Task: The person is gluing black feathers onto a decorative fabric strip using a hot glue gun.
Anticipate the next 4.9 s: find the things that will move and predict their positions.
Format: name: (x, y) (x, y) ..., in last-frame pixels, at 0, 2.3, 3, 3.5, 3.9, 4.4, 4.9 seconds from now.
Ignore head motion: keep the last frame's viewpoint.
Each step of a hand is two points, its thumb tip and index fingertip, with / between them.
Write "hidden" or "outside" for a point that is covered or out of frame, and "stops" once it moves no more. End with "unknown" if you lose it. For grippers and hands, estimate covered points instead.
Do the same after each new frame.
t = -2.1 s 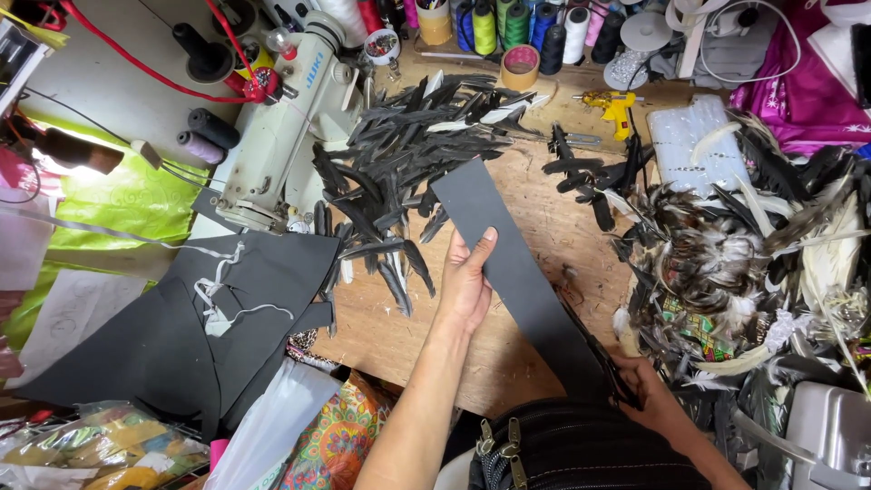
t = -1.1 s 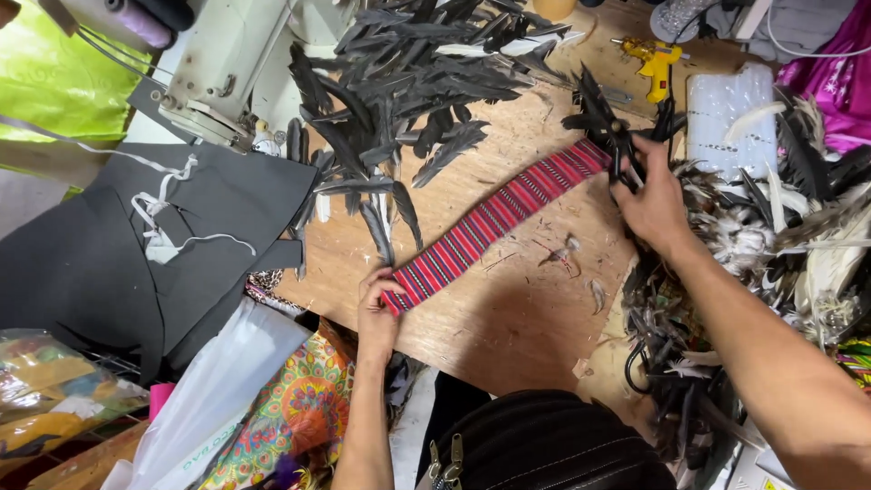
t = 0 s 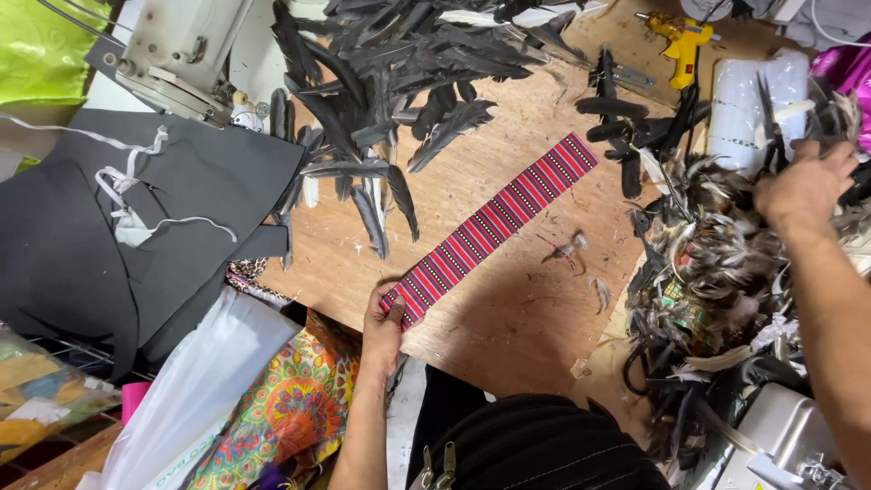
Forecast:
red striped fabric strip with black backing: (490, 226) (507, 218) stops
black scissors: (772, 139) (744, 155) (744, 155) (744, 155) hidden hidden hidden
left hand: (402, 296)/(402, 288) (350, 170)/(351, 151) (552, 274)/(553, 270) (457, 133)/(458, 138) (473, 65)/(494, 44) (372, 72)/(382, 37) (329, 71)/(341, 56)
right hand: (772, 197)/(792, 157) (559, 378)/(550, 389) (639, 228)/(637, 226) (547, 180)/(554, 173) (557, 178)/(557, 176) (556, 180)/(558, 174) (562, 183)/(567, 180)

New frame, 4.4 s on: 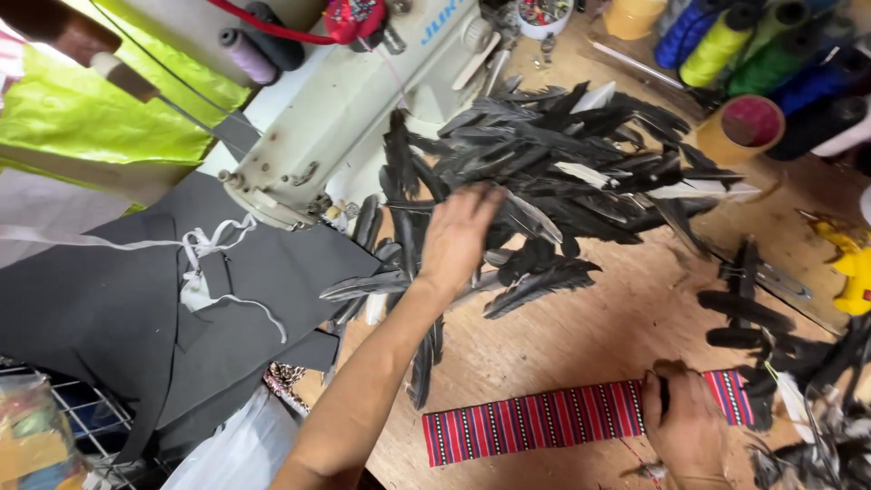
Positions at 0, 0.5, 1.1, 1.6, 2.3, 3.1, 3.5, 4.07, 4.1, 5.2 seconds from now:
bunch of broad black feathers: hidden hidden hidden hidden hidden hidden (605, 282) (592, 316) (595, 318) (684, 333)
left hand: (471, 213)/(492, 187) (428, 197)/(443, 187) (529, 177)/(519, 154) (462, 127)/(467, 133) (541, 174)/(529, 158) (573, 188)/(589, 184) (631, 364)/(634, 352) (412, 277)/(401, 284) (406, 277)/(400, 285) (461, 303)/(458, 298)
right hand: (655, 378)/(658, 369) (661, 378)/(667, 376) (662, 381)/(667, 376) (657, 382)/(659, 376) (659, 383)/(664, 377) (658, 380)/(662, 372) (689, 388)/(678, 384) (619, 408)/(611, 410) (618, 409)/(611, 411) (632, 387)/(612, 377)

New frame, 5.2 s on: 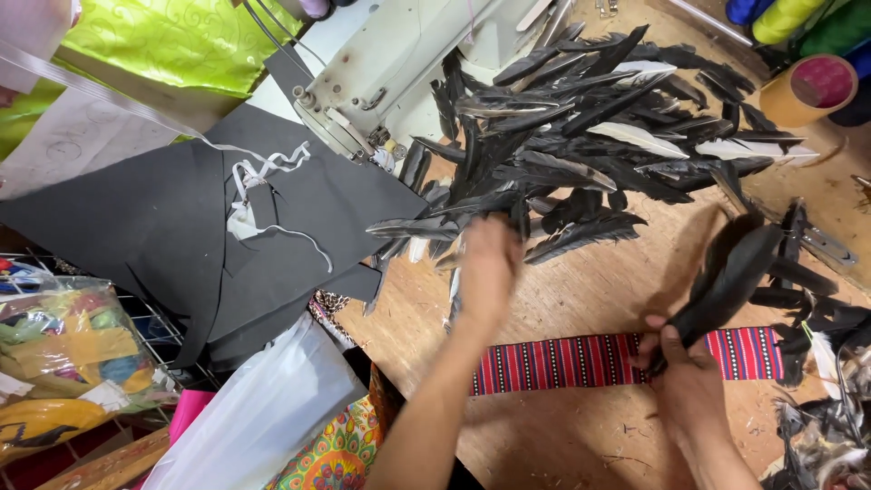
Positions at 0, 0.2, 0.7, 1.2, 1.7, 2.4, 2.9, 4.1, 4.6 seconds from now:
large black foam sheet: (229, 229) (229, 229) (233, 224) (202, 216) (226, 223) stops
tangled white ribbon: (245, 195) (245, 195) (245, 195) (168, 172) (271, 167) stops
bunch of broad black feathers: (728, 283) (740, 293) (716, 306) (720, 307) (701, 305) (709, 313) (710, 311) (735, 321) (732, 321)
pile of black and white feathers: (565, 139) (565, 139) (565, 139) (565, 139) (565, 139) (572, 146) (572, 142) (553, 150) (543, 151)
left hand: (509, 241)/(506, 237) (461, 195)/(432, 189) (366, 257)/(357, 208) (256, 249)/(255, 244) (335, 175)/(342, 173) (433, 172)/(446, 168) (573, 161)/(548, 85) (625, 186)/(629, 96) (586, 135)/(596, 126)
right hand: (668, 332)/(648, 323) (682, 347)/(663, 343) (671, 349)/(657, 344) (671, 349)/(654, 346) (656, 348)/(639, 344) (664, 359)/(648, 353) (667, 364)/(648, 359) (688, 372)/(669, 364) (683, 376)/(665, 368)

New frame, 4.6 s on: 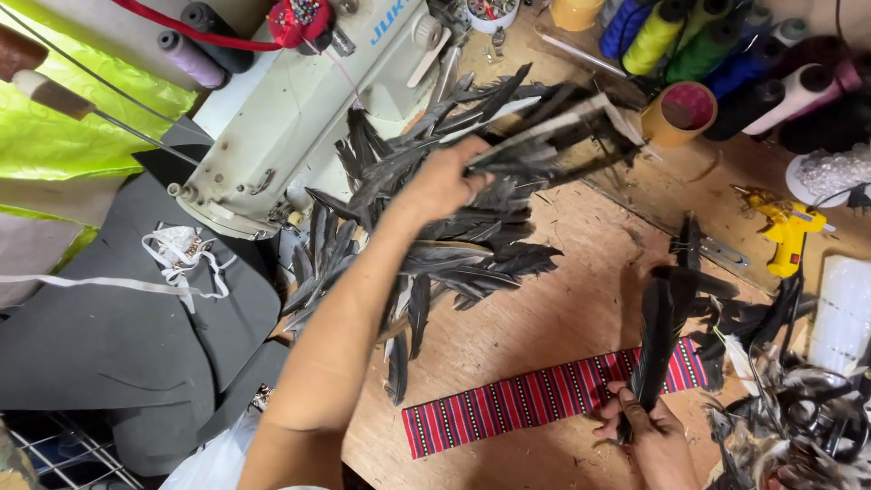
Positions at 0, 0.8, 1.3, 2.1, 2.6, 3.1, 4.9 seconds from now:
bunch of broad black feathers: (659, 333) (658, 339) (643, 337) (646, 345) (633, 339) (622, 346) (604, 214)
pile of black and white feathers: (456, 197) (454, 204) (440, 205) stops
left hand: (489, 182)/(497, 172) (424, 133)/(419, 100) (419, 229)/(412, 232) (409, 149)/(408, 155) (520, 119)/(528, 117) (478, 192)/(463, 148) (406, 176)/(410, 170)
right hand: (625, 395)/(608, 388) (623, 395)/(608, 390) (625, 393)/(608, 388) (630, 403)/(614, 398) (621, 398)/(607, 393) (612, 402)/(609, 393) outside

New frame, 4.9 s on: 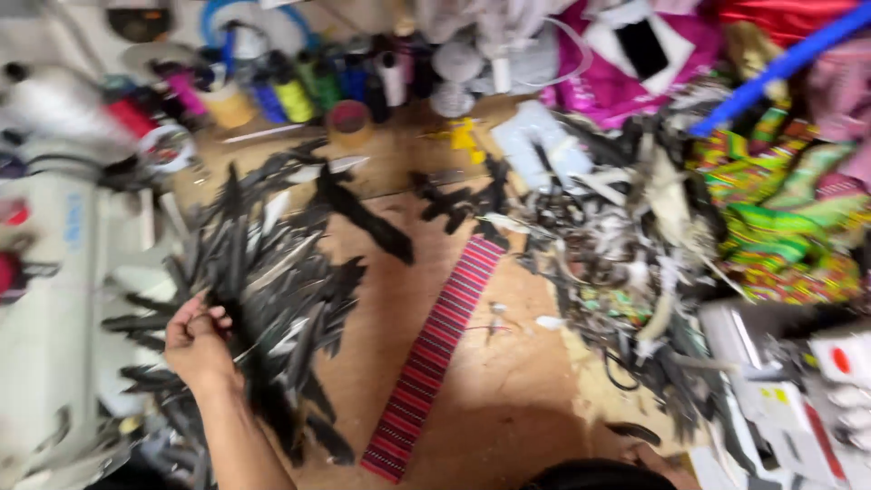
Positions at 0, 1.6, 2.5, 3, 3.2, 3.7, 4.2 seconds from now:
curved fluffy black feather: hidden (574, 143) (509, 298) (541, 315) (511, 356) (562, 296) (600, 280)
long narrow black feather: hidden hidden (551, 365) (551, 378) (551, 378) (519, 362) (533, 342)
right hand: (630, 468)/(632, 463) (608, 164)/(607, 161) (558, 346)/(546, 348) (585, 349)/(585, 364) (564, 384)/(566, 383) (599, 342)/(600, 341) (598, 351)/(577, 327)

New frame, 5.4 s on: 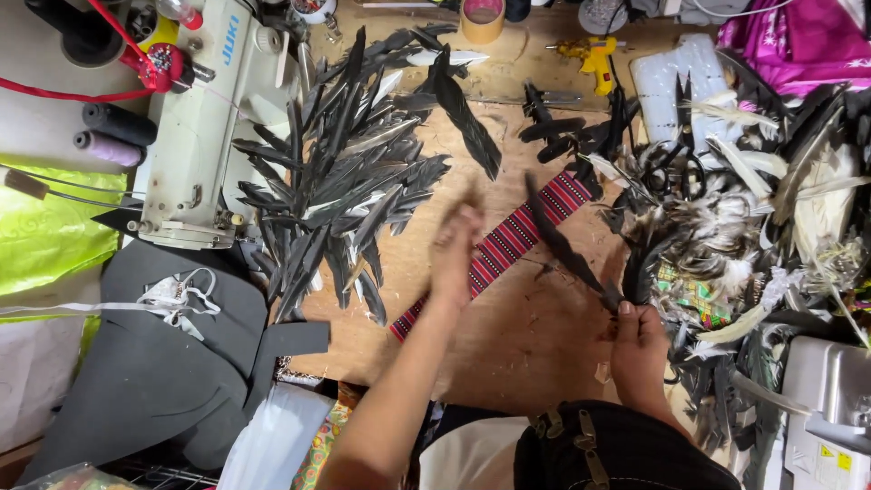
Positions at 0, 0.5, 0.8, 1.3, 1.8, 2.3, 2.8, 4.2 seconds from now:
curved fluffy black feather: (648, 248) (634, 252) (642, 266) (591, 246) (507, 233) (454, 233) (500, 274) (547, 324)
long narrow black feather: (565, 248) (411, 212) (414, 206) (417, 208) (372, 195) stops
left hand: (475, 217)/(481, 216) (448, 240)/(454, 243) (447, 237)/(452, 238) (448, 236)/(448, 233) (404, 211)/(399, 213) (493, 276)/(491, 280) (430, 215)/(426, 217) (458, 319)/(430, 299)
right hand: (626, 304)/(618, 324) (581, 311)/(576, 301) (599, 329)/(593, 318) (577, 316)/(589, 311) (523, 290)/(526, 290) (495, 286)/(496, 288) (547, 314)/(550, 318) (555, 229)/(548, 200)

